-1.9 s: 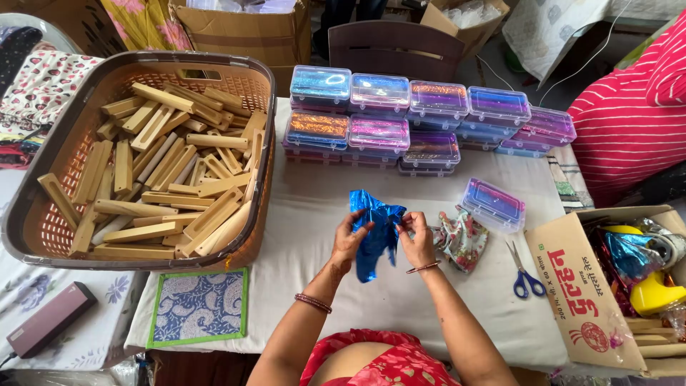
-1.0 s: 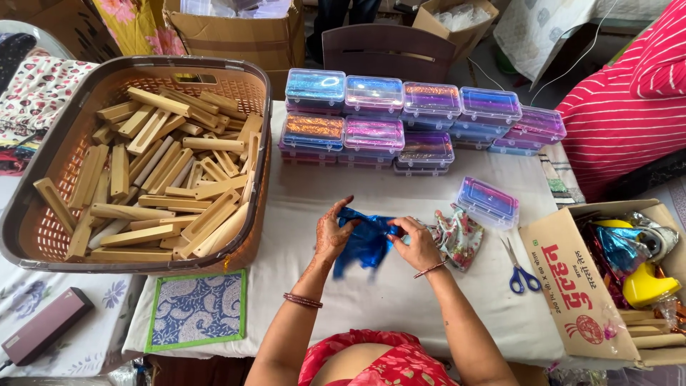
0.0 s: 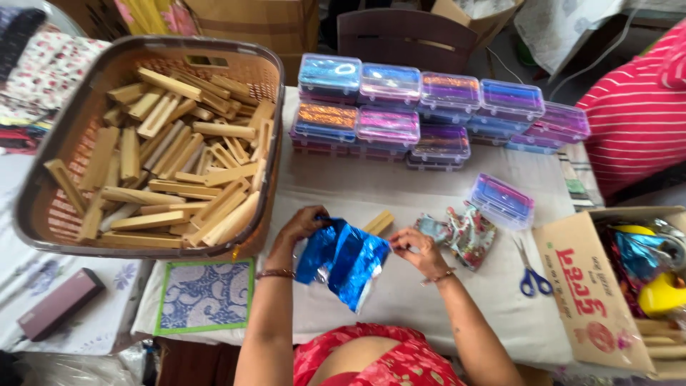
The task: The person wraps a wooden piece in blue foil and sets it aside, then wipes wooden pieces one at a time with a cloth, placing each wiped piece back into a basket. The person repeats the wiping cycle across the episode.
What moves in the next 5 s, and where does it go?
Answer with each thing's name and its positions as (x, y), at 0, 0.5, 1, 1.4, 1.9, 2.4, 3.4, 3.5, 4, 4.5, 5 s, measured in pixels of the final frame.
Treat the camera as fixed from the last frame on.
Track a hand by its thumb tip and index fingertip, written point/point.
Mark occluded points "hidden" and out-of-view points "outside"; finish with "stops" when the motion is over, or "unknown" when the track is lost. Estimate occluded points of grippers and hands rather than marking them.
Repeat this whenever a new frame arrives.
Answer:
blue foil sheet: (343, 259) (339, 259) (355, 230) (364, 210) (364, 210) (366, 211) (368, 214) (368, 214) (367, 217) (365, 222) (366, 228)
wooden piece: (376, 225) (370, 214) (381, 195) (368, 198) (368, 194) (374, 216) (384, 226) (383, 226) (378, 230) (375, 234) hidden
left hand: (329, 224)/(327, 217) (337, 214)/(348, 213) (354, 198)/(371, 193) (372, 177)/(378, 158) (341, 243)/(332, 227) (352, 248)/(357, 229) (369, 258)/(366, 238) (365, 259)/(362, 240) (357, 246)/(352, 243) (355, 240)/(350, 237) (352, 242)/(349, 237)
right hand: (394, 252)/(392, 246) (390, 233)/(373, 211) (388, 254)/(385, 235) (375, 253)/(370, 236) (374, 244)/(375, 225) (378, 251)/(372, 225) (395, 247)/(395, 242) (391, 247)/(396, 240) (392, 245)/(394, 237) (389, 243)/(395, 239) (411, 228)/(418, 216)

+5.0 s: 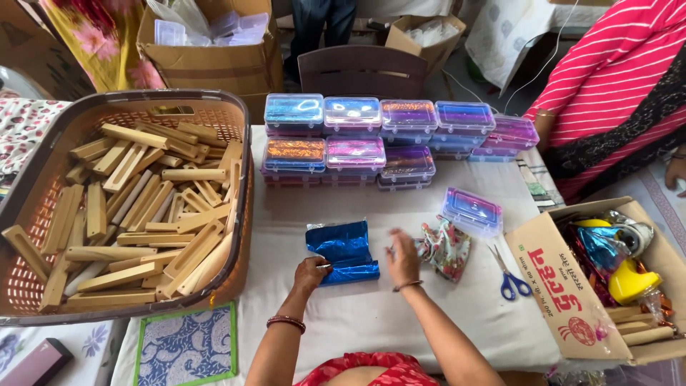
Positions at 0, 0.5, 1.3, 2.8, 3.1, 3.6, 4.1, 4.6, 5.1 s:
left hand: (331, 266)/(328, 261) (333, 264)/(332, 262) (350, 276)/(344, 268) (343, 265)/(346, 261) (342, 263)/(342, 259) (346, 270)/(343, 259) (342, 264)/(338, 258) (335, 259)/(335, 255) (337, 262)/(323, 253)
right hand: (386, 246)/(390, 233) (361, 273)/(351, 262) (355, 282)/(351, 259) (364, 278)/(357, 258) (368, 273)/(362, 253) (364, 270)/(359, 257) (356, 247)/(371, 218) (359, 247)/(359, 238) (358, 262)/(363, 255)

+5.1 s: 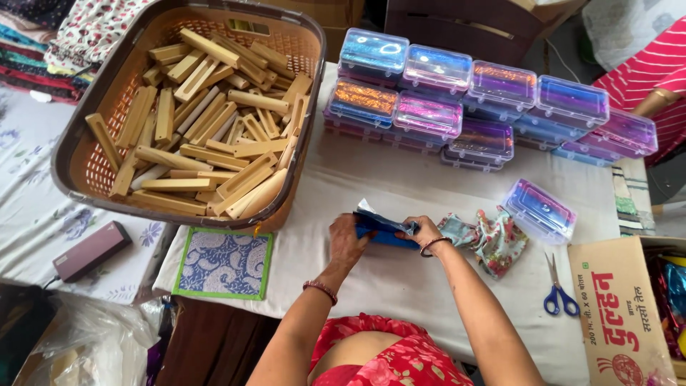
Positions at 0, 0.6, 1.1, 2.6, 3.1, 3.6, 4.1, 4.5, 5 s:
blue foil sheet: (385, 227) (390, 242) (390, 243) (386, 242) (386, 245) (389, 246) (393, 251) (392, 243) (499, 249)
left hand: (374, 234)/(362, 220) (379, 246)/(368, 243) (372, 237)/(364, 236) (368, 238)/(370, 232) (371, 242)/(369, 233) (373, 237)/(371, 234) (371, 250)/(380, 240) (364, 244)/(370, 234) (488, 247)/(493, 237)
right hand: (394, 238)/(401, 233) (400, 252)/(402, 246) (401, 251)/(406, 242) (412, 248)/(403, 241) (410, 251)/(409, 240) (411, 251)/(412, 245) (402, 264)/(410, 244) (436, 219)/(484, 175) (498, 263)/(506, 239)

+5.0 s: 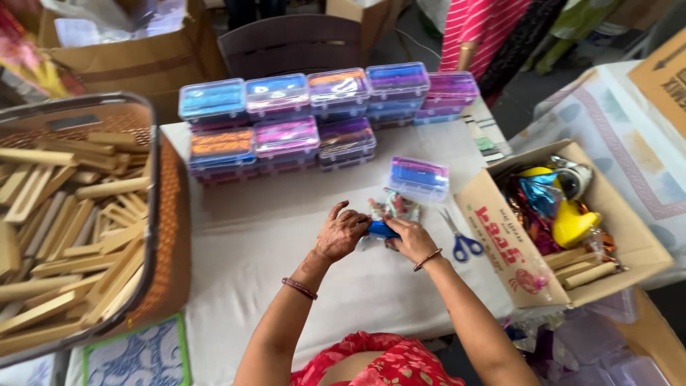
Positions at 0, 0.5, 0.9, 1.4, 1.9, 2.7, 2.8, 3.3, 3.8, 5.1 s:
blue foil sheet: (381, 229) (434, 229) (434, 216) (417, 177) (411, 180) (414, 185) (413, 186) (365, 152) (348, 149) hidden
clear plastic box with foil rolls: (418, 178) (421, 176) (420, 174) (423, 168) (418, 170) (415, 176) (415, 178) (364, 143) (346, 140) (353, 132)
floral cloth: (392, 211) (392, 211) (392, 211) (392, 211) (392, 211) (392, 211) (392, 211) (392, 211) (392, 211) (336, 249)
left hand: (367, 232)/(369, 221) (407, 177)/(404, 188) (400, 165)/(396, 179) (407, 145)/(403, 151) (405, 196)/(405, 178) (393, 174)/(381, 167) (393, 182)/(383, 177) (346, 156)/(337, 155) (326, 157)/(320, 171) outside
right hand: (388, 241)/(386, 217) (442, 242)/(445, 226) (443, 228)/(447, 215) (418, 184)/(416, 174) (416, 192)/(411, 177) (440, 185)/(438, 193) (438, 189)/(438, 196) (396, 149)/(398, 146) (385, 147)/(416, 121) (318, 261)/(321, 251)

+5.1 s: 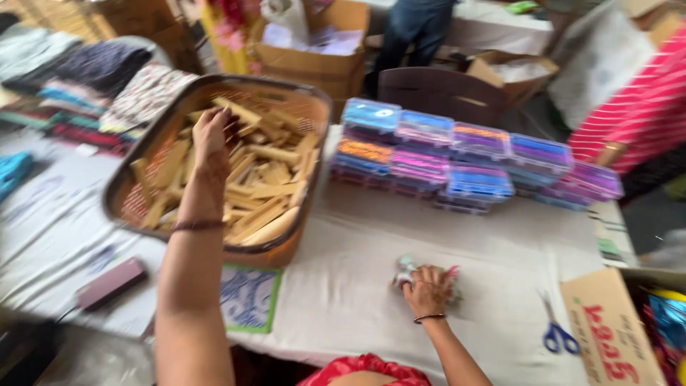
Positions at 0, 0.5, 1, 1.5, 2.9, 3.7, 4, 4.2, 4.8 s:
floral cloth: (424, 279) (439, 280) (443, 282) (442, 282) (444, 268) (428, 283) (450, 297) (460, 283) (435, 267)
slotted wooden piece: hidden hidden hidden hidden hidden (391, 243) (397, 256) (387, 253) (394, 251)
slotted wooden piece: hidden hidden hidden hidden hidden (390, 249) (392, 270) (383, 270) (391, 269)
left hand: (226, 108)/(229, 108) (231, 202)/(230, 188) (269, 205)/(273, 204) (256, 173)/(260, 171) (234, 203)/(232, 202) (373, 253)/(385, 240) (385, 280)/(388, 257) (366, 282)/(362, 258) (369, 280)/(368, 270)
right hand: (408, 282)/(411, 275) (405, 285)/(419, 270) (407, 285)/(420, 268) (404, 286)/(420, 270) (413, 276)/(426, 267) (428, 297)/(417, 286) (449, 305)/(444, 300) (460, 286)/(457, 281) (428, 276)/(425, 266)

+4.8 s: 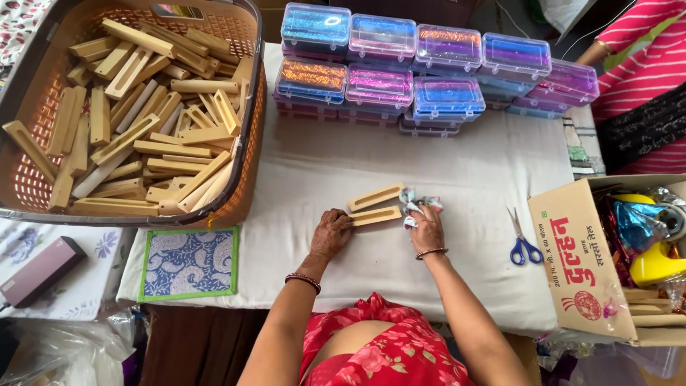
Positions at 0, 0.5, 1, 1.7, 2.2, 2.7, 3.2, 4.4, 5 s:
floral cloth: (419, 206) (425, 206) (422, 193) (416, 191) (386, 210) (387, 211) (406, 209) (384, 225) (396, 222)
slotted wooden piece: (374, 217) (388, 214) (390, 213) (390, 213) (381, 219) (372, 224) (383, 221) (402, 220) (393, 219)
left hand: (352, 231)/(351, 221) (365, 230)/(362, 211) (363, 234)/(357, 206) (361, 228)/(357, 211) (363, 230)/(359, 214) (362, 233)/(360, 221) (363, 236)/(364, 231) (355, 207)/(372, 218) (357, 210)/(369, 218)
right hand: (413, 219)/(410, 210) (412, 230)/(409, 215) (411, 215)/(409, 198) (400, 208)/(405, 186) (380, 229)/(370, 211) (385, 231)/(376, 218) (407, 226)/(398, 218) (398, 230)/(388, 223) (387, 242)/(384, 223)

